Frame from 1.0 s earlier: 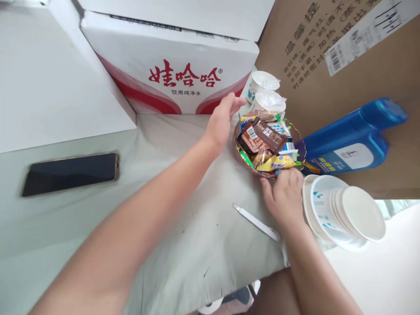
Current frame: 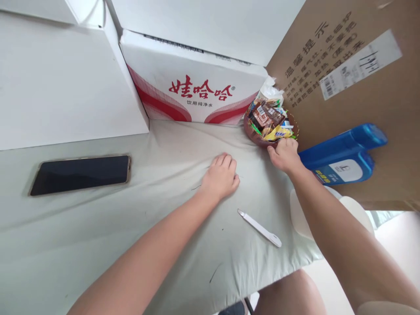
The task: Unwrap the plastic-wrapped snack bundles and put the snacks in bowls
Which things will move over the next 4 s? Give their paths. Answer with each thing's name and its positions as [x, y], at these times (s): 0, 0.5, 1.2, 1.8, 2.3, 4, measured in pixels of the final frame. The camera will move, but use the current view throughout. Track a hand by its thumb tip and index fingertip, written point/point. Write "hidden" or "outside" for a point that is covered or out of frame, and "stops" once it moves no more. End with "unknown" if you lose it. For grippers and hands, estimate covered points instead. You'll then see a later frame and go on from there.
brown glass bowl of snacks: [270, 123] [267, 109] [264, 113] stops
paper cup stuffed with plastic: [271, 94] [268, 84] hidden hidden hidden hidden
left hand: [237, 174]/[233, 164] [236, 174]/[234, 165] [179, 196]/[186, 180] outside outside outside
right hand: [269, 146]/[274, 144] [262, 125]/[268, 123] [181, 208]/[170, 192] outside outside outside

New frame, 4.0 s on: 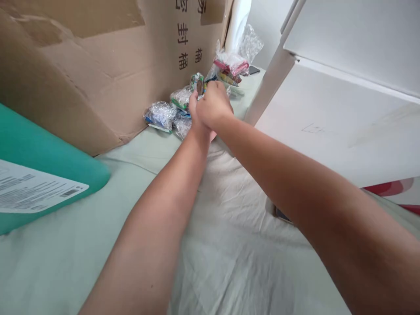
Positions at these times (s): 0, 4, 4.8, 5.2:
white paper bowl with teal print: hidden hidden [374, 287] [366, 279]
clear plastic bowl: hidden [346, 302] outside outside
pink wafer packets: [232, 65] [333, 247] outside outside
wrapped bunch of red, yellow and green snacks: [228, 81] [318, 298] outside outside
clear plastic wrap sheet: [239, 56] [340, 234] outside outside
right hand: [198, 98]/[198, 95] outside outside outside

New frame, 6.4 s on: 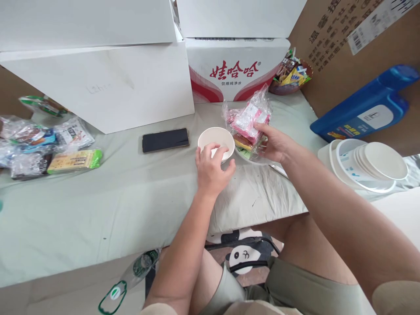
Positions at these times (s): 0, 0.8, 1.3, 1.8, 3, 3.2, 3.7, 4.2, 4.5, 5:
white paper bowl with teal print: [216, 144] [218, 144] [224, 132] stops
pink wafer packets: [252, 119] [272, 107] [305, 113] [167, 178] [155, 181] [168, 177] [240, 199] [236, 178] [235, 180] [234, 172]
wrapped bunch of red, yellow and green snacks: [243, 144] [258, 135] [279, 142] [157, 169] [145, 173] stops
clear plastic wrap sheet: [254, 111] [276, 98] [314, 96] [158, 159] [146, 161] [149, 149] [241, 194] [237, 177] [237, 180] [236, 173]
white utility knife: [280, 171] [280, 171] [280, 171] [280, 171] [280, 171] [280, 171] [280, 171] [280, 171] [280, 171] [258, 189]
left hand: [228, 160]/[228, 151] [225, 161]/[228, 151] [222, 160]/[220, 146] [118, 163]/[131, 163] [130, 171]/[141, 166] [159, 177]/[162, 155] [238, 191]/[246, 177] [232, 175]/[236, 172] [229, 181]/[235, 177] [228, 177]/[229, 169]
right hand: [251, 124]/[253, 128] [273, 114]/[263, 115] [310, 127]/[300, 116] [169, 185]/[170, 175] [159, 193]/[156, 180] [178, 188]/[178, 176] [239, 176]/[235, 174] [244, 186]/[235, 175] [287, 175]/[288, 168] [254, 189]/[252, 194]

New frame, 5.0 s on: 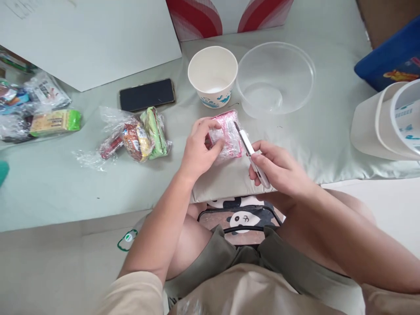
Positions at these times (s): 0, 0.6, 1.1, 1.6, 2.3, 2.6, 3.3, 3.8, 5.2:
pink wafer packets: [225, 135] [225, 141] [224, 140] [228, 146] [238, 154] [238, 155] [240, 153] [249, 156] [238, 169]
clear plastic wrap sheet: [226, 135] [225, 139] [226, 139] [229, 144] [224, 145] [230, 146] [251, 154] [252, 157] [224, 154]
white utility knife: [251, 154] [236, 150] [259, 175] [314, 132] [325, 132] stops
left hand: [220, 142]/[221, 131] [217, 152]/[221, 139] [216, 149]/[219, 135] [219, 146]/[217, 129] [196, 139]/[198, 140] [219, 136]/[211, 123] [200, 138]/[203, 117] [230, 163]/[234, 151] [206, 115]/[207, 123]
right hand: [246, 156]/[246, 161] [233, 153]/[240, 167] [255, 176]/[261, 186] [312, 137]/[318, 135] [261, 148]/[244, 133] [262, 152]/[252, 155] [293, 144]/[295, 151] [272, 167]/[270, 159] [243, 163]/[235, 153]

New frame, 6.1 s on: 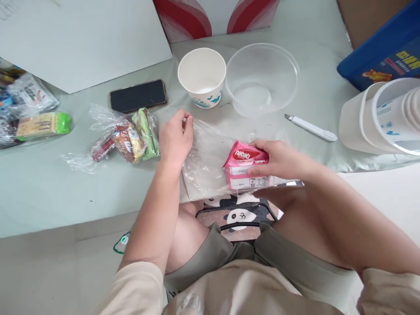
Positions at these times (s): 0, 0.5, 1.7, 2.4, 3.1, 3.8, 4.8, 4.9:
pink wafer packets: [248, 166] [366, 72] [260, 92] stops
clear plastic wrap sheet: [213, 159] [233, 160] [221, 173] [247, 155] [258, 145] [234, 144] [252, 145] [250, 145]
left hand: [192, 116]/[194, 123] [194, 119]/[195, 124] [203, 121]/[204, 128] [209, 123]/[200, 112] [219, 131]/[214, 132] [202, 117]/[192, 115] [192, 117]/[177, 125] [191, 118]/[177, 122]
right hand: [246, 169]/[248, 158] [364, 91]/[330, 67] [245, 176]/[245, 146] [294, 120]/[293, 122] [335, 98]/[332, 96] [278, 134]/[288, 134] [298, 128]/[305, 125] [306, 127]/[310, 127]

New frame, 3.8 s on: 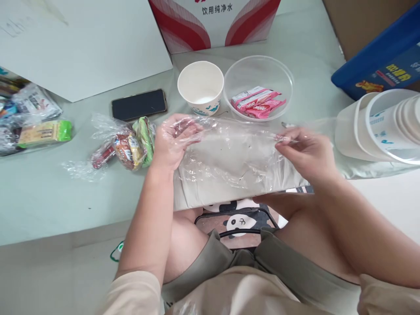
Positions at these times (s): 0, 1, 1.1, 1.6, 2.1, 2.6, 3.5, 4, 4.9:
clear plastic wrap sheet: [233, 153] [250, 155] [248, 155] [250, 153] [244, 157] [239, 182] [233, 162] [230, 171] [235, 138]
left hand: [201, 127]/[192, 125] [192, 127]/[177, 134] [190, 128]/[177, 132] [197, 132]/[190, 133] [200, 130]/[199, 130] [211, 158]/[222, 147] [197, 127]/[193, 125] [215, 146]/[215, 141] [211, 145]/[196, 113]
right hand: [276, 143]/[285, 143] [295, 138]/[301, 136] [301, 138]/[306, 137] [298, 139]/[306, 140] [306, 150]/[284, 154] [241, 167]/[239, 145] [254, 134]/[260, 141] [245, 147]/[252, 152] [265, 146]/[268, 129]

